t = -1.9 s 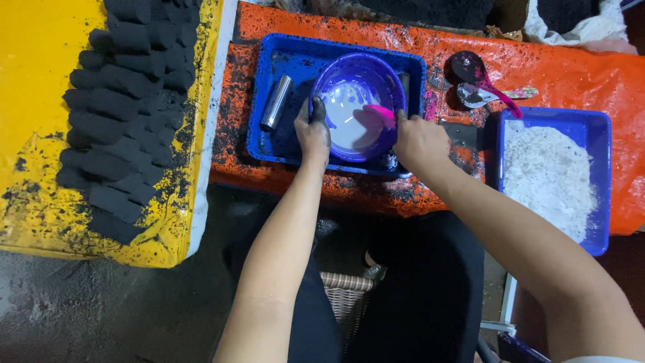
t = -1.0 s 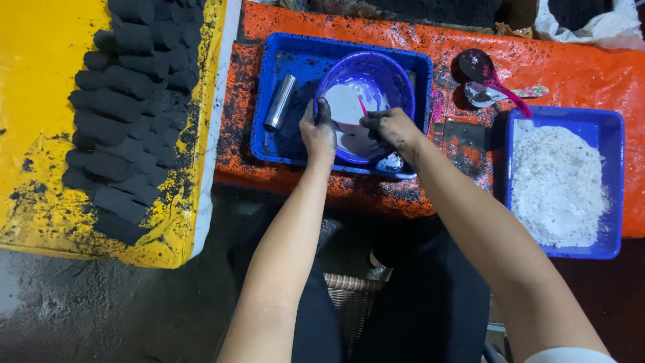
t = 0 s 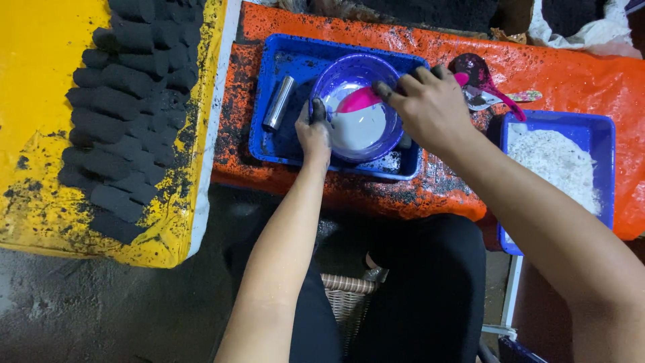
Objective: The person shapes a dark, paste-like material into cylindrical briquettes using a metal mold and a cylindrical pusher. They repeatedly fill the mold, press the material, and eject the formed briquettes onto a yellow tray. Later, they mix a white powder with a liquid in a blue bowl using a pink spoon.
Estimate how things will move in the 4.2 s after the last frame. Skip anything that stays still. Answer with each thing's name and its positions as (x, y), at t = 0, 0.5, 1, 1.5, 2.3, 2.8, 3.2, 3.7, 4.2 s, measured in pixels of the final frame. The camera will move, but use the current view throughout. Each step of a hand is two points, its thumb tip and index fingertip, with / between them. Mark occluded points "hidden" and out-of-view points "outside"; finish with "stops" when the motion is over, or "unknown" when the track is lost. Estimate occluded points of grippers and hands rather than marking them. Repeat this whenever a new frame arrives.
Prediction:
pink paddle spoon: (379, 95) (384, 101) (380, 107) (371, 130) (368, 132) (399, 88) (390, 122) (361, 127) (367, 105)
left hand: (317, 100)/(323, 95) (322, 100)/(321, 96) (323, 98)/(322, 95) (324, 93)/(322, 92) (318, 99)/(318, 95) (328, 94)/(324, 92) (328, 94)/(322, 93) (317, 101)/(315, 97) (317, 98)/(315, 95)
right hand: (397, 96)/(384, 82) (385, 132)/(385, 102) (393, 132)/(382, 111) (394, 147)/(373, 128) (384, 157)/(375, 139) (407, 98)/(401, 90) (400, 124)/(401, 130) (368, 136)/(372, 136) (364, 111)/(366, 106)

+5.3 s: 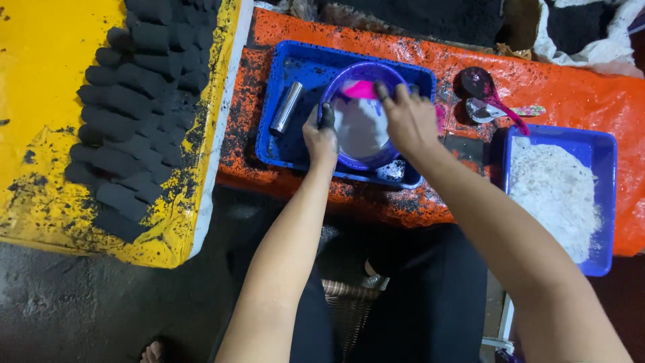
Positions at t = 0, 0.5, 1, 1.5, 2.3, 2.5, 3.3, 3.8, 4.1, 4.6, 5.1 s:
round blue-purple bowl: (365, 115) (368, 114) (368, 114) (369, 114) (368, 112) (367, 108) (376, 106) (370, 118) (368, 119) stops
pink paddle spoon: (379, 92) (383, 136) (380, 94) (402, 135) (377, 119) (409, 99) (428, 75) (373, 131) (384, 148) (365, 115) (378, 125)
right hand: (392, 106)/(381, 92) (396, 145)/(390, 144) (394, 105)/(391, 105) (408, 154)/(415, 148) (379, 125)/(373, 122) (402, 103)/(401, 95) (442, 87)/(429, 65) (387, 162)/(380, 140) (403, 167)/(391, 155) (382, 142)/(372, 127) (390, 136)/(379, 126)

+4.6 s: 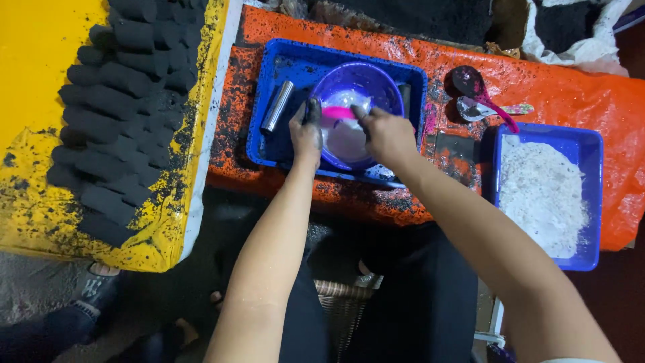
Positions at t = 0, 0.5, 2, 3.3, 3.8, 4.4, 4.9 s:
pink paddle spoon: (356, 114) (368, 125) (363, 129) (414, 72) (400, 102) (380, 139) (362, 130)
left hand: (316, 96)/(320, 93) (316, 96)/(317, 95) (329, 103)/(332, 103) (319, 102)/(324, 118) (322, 102)/(328, 104) (325, 104)/(327, 103) (324, 107)/(325, 106)
right hand: (373, 142)/(363, 127) (381, 136)/(370, 126) (362, 125)/(360, 135) (429, 75)/(414, 52) (414, 117)/(402, 108) (386, 144)/(390, 149) (363, 125)/(361, 138)

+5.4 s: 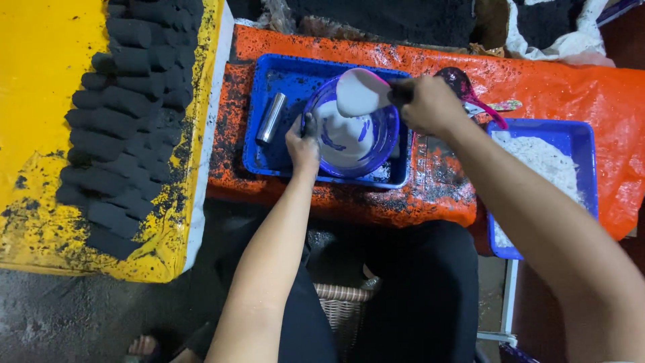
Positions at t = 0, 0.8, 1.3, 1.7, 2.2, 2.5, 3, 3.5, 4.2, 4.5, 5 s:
pink paddle spoon: (389, 95) (375, 96) (342, 133) (365, 143) (371, 113) (377, 138) (352, 142) (359, 117) (390, 76) (382, 86) (347, 108)
left hand: (314, 109)/(318, 109) (310, 110)/(313, 110) (309, 113)/(313, 112) (309, 114)/(313, 115) (307, 112)/(315, 120) (308, 111)/(315, 114) (307, 112)/(314, 117) (306, 108)/(305, 110) (303, 111)/(315, 118) (302, 112)/(313, 124) (310, 107)/(312, 111)
right hand: (399, 119)/(391, 104) (394, 96)/(384, 102) (354, 146)/(348, 144) (379, 151)/(375, 151) (384, 134)/(378, 127) (389, 155)/(389, 146) (360, 149)/(362, 152) (360, 125)/(358, 120) (403, 79)/(389, 56) (411, 79)/(374, 69) (359, 124)/(353, 120)

